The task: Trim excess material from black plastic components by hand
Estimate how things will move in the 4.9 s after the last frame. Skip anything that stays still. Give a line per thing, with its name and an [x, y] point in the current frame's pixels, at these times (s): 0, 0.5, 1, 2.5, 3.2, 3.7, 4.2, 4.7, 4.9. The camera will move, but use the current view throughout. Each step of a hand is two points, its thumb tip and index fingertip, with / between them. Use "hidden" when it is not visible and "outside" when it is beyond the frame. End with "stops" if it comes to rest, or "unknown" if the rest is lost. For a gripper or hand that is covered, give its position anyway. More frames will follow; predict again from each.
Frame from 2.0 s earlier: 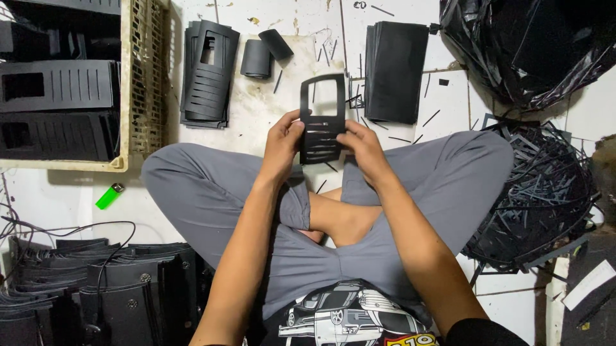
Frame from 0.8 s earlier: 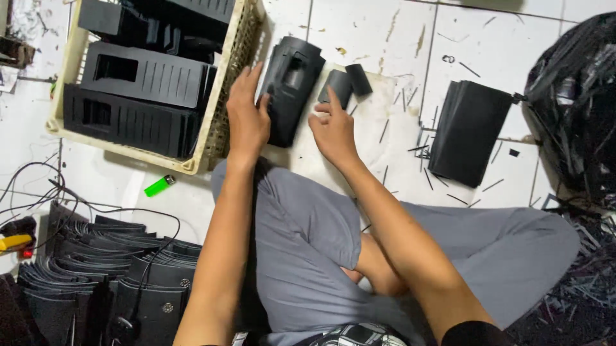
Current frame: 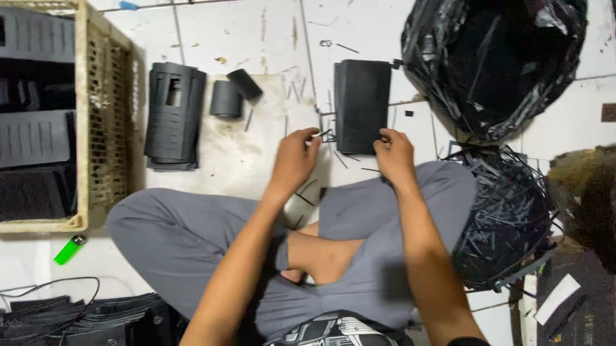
black slotted plastic panel: [364, 106] [362, 105] [346, 155] [296, 182] [303, 180] [306, 186] [320, 171] [296, 162] [267, 159]
thin black edge trim strip: hidden hidden hidden hidden [270, 171] [266, 185] [284, 210] [288, 182] [290, 172]
left hand: [318, 140]/[319, 131] [350, 133]/[342, 132] [331, 175]/[321, 145] [293, 171]/[293, 167] [250, 149]/[265, 164] [237, 151]/[257, 158] [285, 157]/[288, 159] [286, 159]/[284, 178] [249, 152]/[259, 165]
right hand: [377, 145]/[380, 134] [375, 134]/[374, 128] [383, 128]/[353, 131] [319, 144]/[342, 133] [300, 174]/[302, 172] [301, 184]/[303, 182] [319, 159]/[320, 160] [297, 175]/[300, 166] [291, 182]/[295, 167]

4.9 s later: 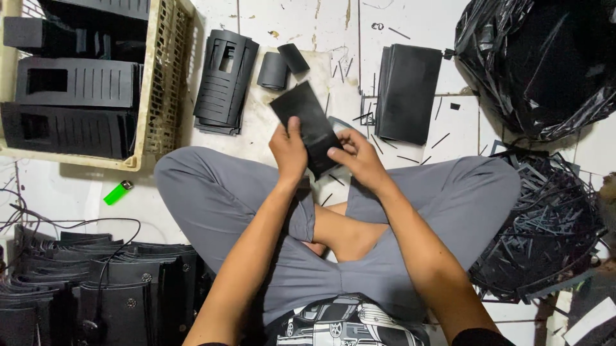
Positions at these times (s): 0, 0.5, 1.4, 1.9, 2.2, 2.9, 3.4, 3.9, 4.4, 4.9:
black slotted plastic panel: [307, 129] [261, 117] [331, 138] [319, 150] [316, 144] [339, 148] [335, 149] [340, 154] stops
small black rectangular cutout: hidden hidden [333, 130] [337, 102] [278, 69] stops
thin black edge trim strip: [341, 125] [328, 159] [319, 165] [313, 168] [313, 168] [313, 168] hidden hidden hidden hidden
left hand: [293, 118]/[299, 133] [235, 113]/[243, 120] [320, 124]/[329, 141] [302, 119]/[316, 130] [301, 122]/[312, 125] [318, 130]/[322, 133] [321, 127]/[327, 135] [338, 145]/[336, 143] [344, 150]/[340, 147] [333, 138]/[331, 136]
right hand: [328, 153]/[333, 140] [333, 170]/[335, 182] [332, 141]/[341, 120] [333, 110]/[344, 100] [292, 68]/[315, 58] [349, 160]/[347, 156] [349, 164]/[347, 165] [349, 153]/[349, 150] [348, 153]/[351, 155] [344, 153]/[343, 154]

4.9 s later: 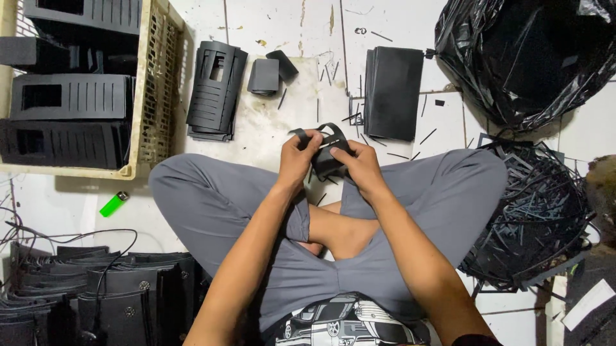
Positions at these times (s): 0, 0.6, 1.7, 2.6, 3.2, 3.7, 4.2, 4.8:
left hand: [322, 137]/[320, 136] [325, 145]/[322, 149] [321, 138]/[322, 138] [327, 143]/[325, 145] [328, 140]/[323, 139] [328, 144]/[324, 147] stops
right hand: [333, 151]/[332, 152] [331, 152]/[333, 153] [336, 143]/[334, 148] [337, 147]/[340, 153] [343, 142]/[341, 143] [333, 150]/[337, 152] [336, 146]/[338, 155] [336, 145]/[337, 147]

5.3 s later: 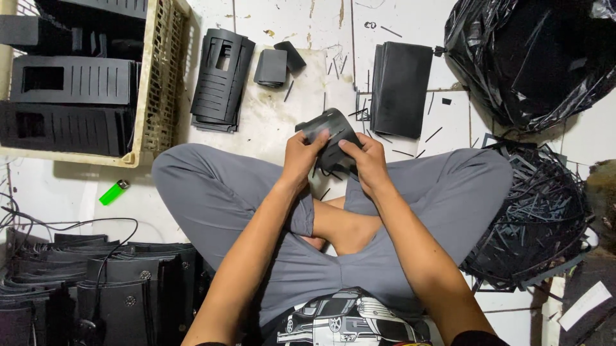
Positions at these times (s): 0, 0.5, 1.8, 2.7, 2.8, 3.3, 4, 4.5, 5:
left hand: [328, 131]/[325, 134] [331, 138]/[332, 143] [332, 135]/[333, 140] [316, 126]/[323, 128] [320, 125]/[325, 125] [319, 127]/[326, 134] [319, 130]/[324, 131] [320, 125]/[328, 132] [321, 131]/[329, 132]
right hand: [341, 142]/[342, 140] [337, 148]/[344, 150] [345, 144]/[340, 151] [342, 146]/[341, 144] [343, 142]/[341, 139] [342, 135]/[345, 117] [335, 131]/[336, 130] [369, 119]/[371, 115] [355, 124]/[355, 115]

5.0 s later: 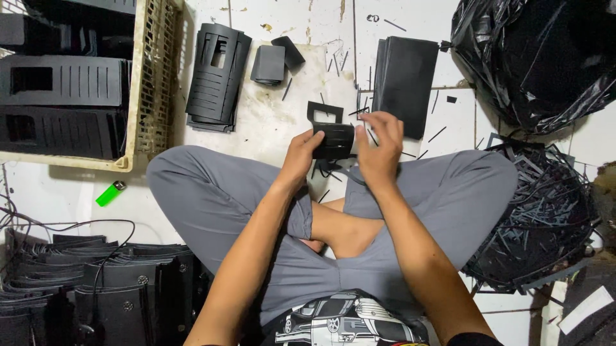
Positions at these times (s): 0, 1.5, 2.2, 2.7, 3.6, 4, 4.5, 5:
left hand: [322, 132]/[330, 132] [322, 138]/[324, 119] [313, 130]/[321, 134] [319, 133]/[322, 135] [319, 132]/[319, 117] [315, 132]/[316, 122] [321, 140]/[321, 118] [320, 143]/[322, 122]
right hand: [356, 126]/[357, 117] [376, 122]/[377, 117] [342, 136]/[360, 109] [342, 133]/[343, 130] [352, 127]/[355, 115] [330, 140]/[330, 136] [334, 134]/[333, 135] [341, 132]/[339, 131]

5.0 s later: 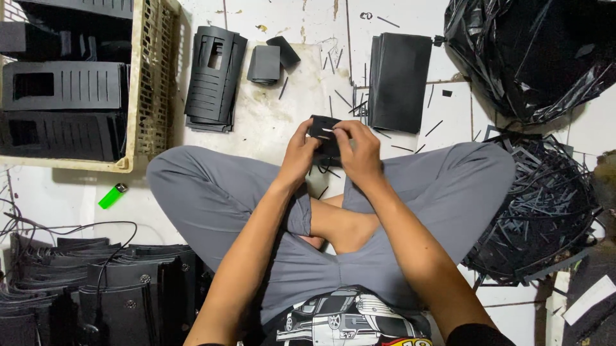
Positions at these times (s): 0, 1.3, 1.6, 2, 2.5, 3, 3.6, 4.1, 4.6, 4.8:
black slotted plastic panel: [325, 135] [328, 125] [328, 127] [328, 133] [327, 129] [308, 97] [311, 131] [198, 56] [207, 78] [207, 78]
left hand: [318, 142]/[319, 121] [328, 131]/[332, 132] [327, 133]/[331, 136] [327, 134]/[332, 134] [329, 145]/[333, 141] [309, 124]/[302, 99] [293, 137]/[294, 134] [173, 87]/[167, 75] [173, 105]/[165, 98] [177, 104]/[170, 98]
right hand: [337, 130]/[335, 129] [329, 129]/[329, 123] [340, 125]/[338, 125] [346, 124]/[346, 123] [347, 124]/[345, 121] [367, 122]/[345, 131] [320, 135]/[326, 113] [214, 87]/[226, 68] [231, 99]/[219, 87] [278, 138]/[276, 128]

